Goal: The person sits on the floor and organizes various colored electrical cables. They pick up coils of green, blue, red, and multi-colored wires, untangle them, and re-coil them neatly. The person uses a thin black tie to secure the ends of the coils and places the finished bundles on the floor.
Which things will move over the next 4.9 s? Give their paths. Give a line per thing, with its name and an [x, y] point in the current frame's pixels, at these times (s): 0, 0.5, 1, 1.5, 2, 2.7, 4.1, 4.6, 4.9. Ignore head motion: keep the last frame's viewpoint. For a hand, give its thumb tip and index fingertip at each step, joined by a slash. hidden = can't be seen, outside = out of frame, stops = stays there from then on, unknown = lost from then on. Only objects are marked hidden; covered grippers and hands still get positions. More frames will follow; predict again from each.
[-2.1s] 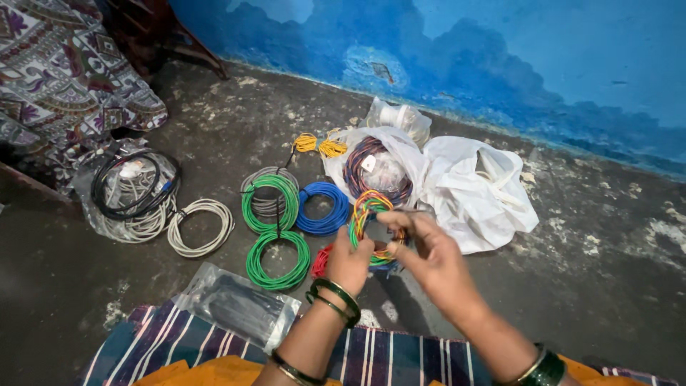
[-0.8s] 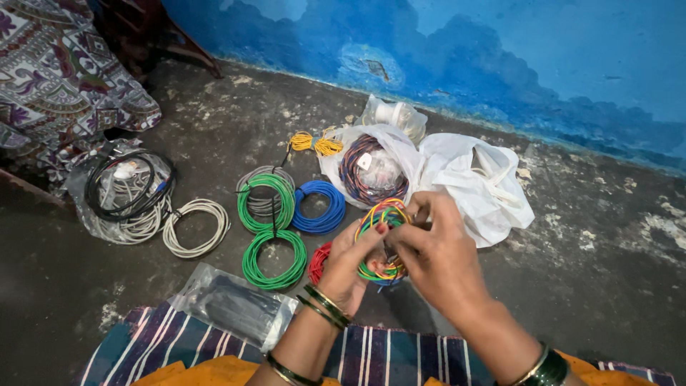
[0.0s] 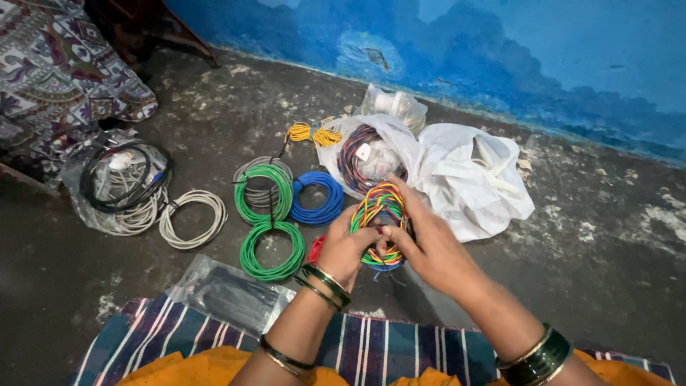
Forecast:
multi-colored wire coil bundle: [382, 225] [400, 234] [384, 265] [384, 256] [395, 263] [392, 251] [405, 239] [393, 249] [391, 252]
left hand: [377, 231]/[381, 213] [400, 238]/[403, 222] [375, 234]/[380, 221] [363, 228]/[365, 228] [376, 229]/[375, 226] [377, 226]/[371, 225] [400, 242]/[400, 204] [386, 236]/[382, 214] [389, 236]/[377, 221]
right hand: [385, 228]/[390, 174] [407, 228]/[409, 198] [406, 257]/[375, 228] [404, 252]/[388, 222] [400, 260]/[397, 230] [392, 239]/[393, 213] [411, 210]/[400, 203] [398, 220]/[385, 212] [393, 229]/[385, 221]

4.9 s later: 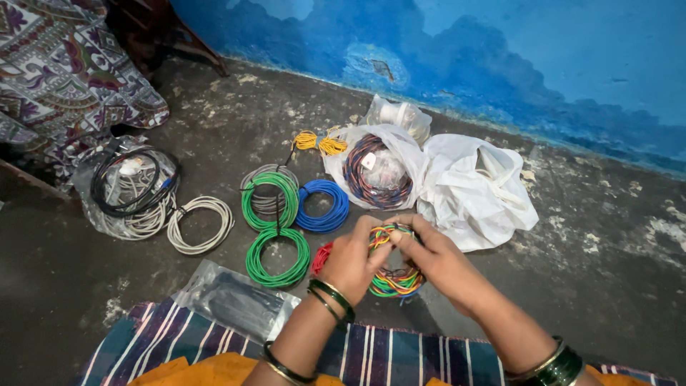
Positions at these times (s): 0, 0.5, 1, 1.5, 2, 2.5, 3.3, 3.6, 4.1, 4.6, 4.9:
multi-colored wire coil bundle: [393, 261] [391, 260] [390, 268] [381, 272] [383, 284] [383, 286] [400, 248] [402, 252] [400, 253] [440, 311] [461, 324]
left hand: [391, 245]/[380, 229] [382, 234]/[387, 230] [378, 224]/[390, 241] [375, 227]/[373, 234] [382, 235]/[371, 239] [381, 237]/[374, 238] [391, 225]/[393, 237] [382, 225]/[389, 240] [357, 209]/[384, 229] [392, 285]/[407, 285] [407, 276]/[416, 276]
right hand: [396, 237]/[387, 229] [398, 233]/[394, 227] [393, 244]/[402, 240] [379, 260]/[385, 233] [399, 266]/[396, 252] [393, 263]/[384, 238] [414, 240]/[424, 223] [408, 245]/[423, 235] [440, 275]/[426, 235] [504, 352]/[485, 299] outside/[510, 338]

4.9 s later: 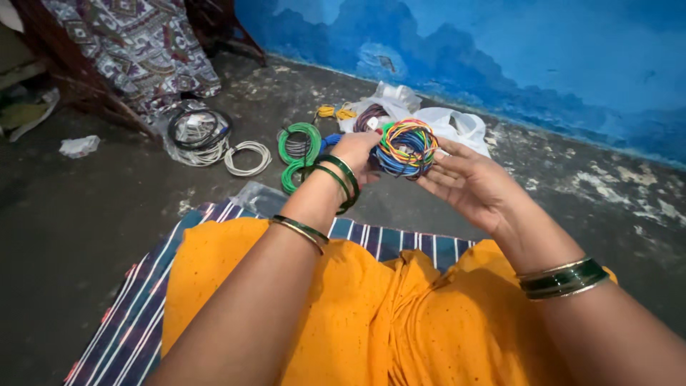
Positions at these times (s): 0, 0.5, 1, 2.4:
multi-colored wire coil bundle: [406, 148] [397, 140] [370, 130] [361, 144]
left hand: [380, 133]/[386, 141] [373, 128]/[381, 134] [354, 128]/[356, 117] [349, 142]/[347, 140]
right hand: [438, 153]/[428, 139] [425, 139]/[419, 129] [383, 128]/[393, 109] [367, 138]/[372, 127]

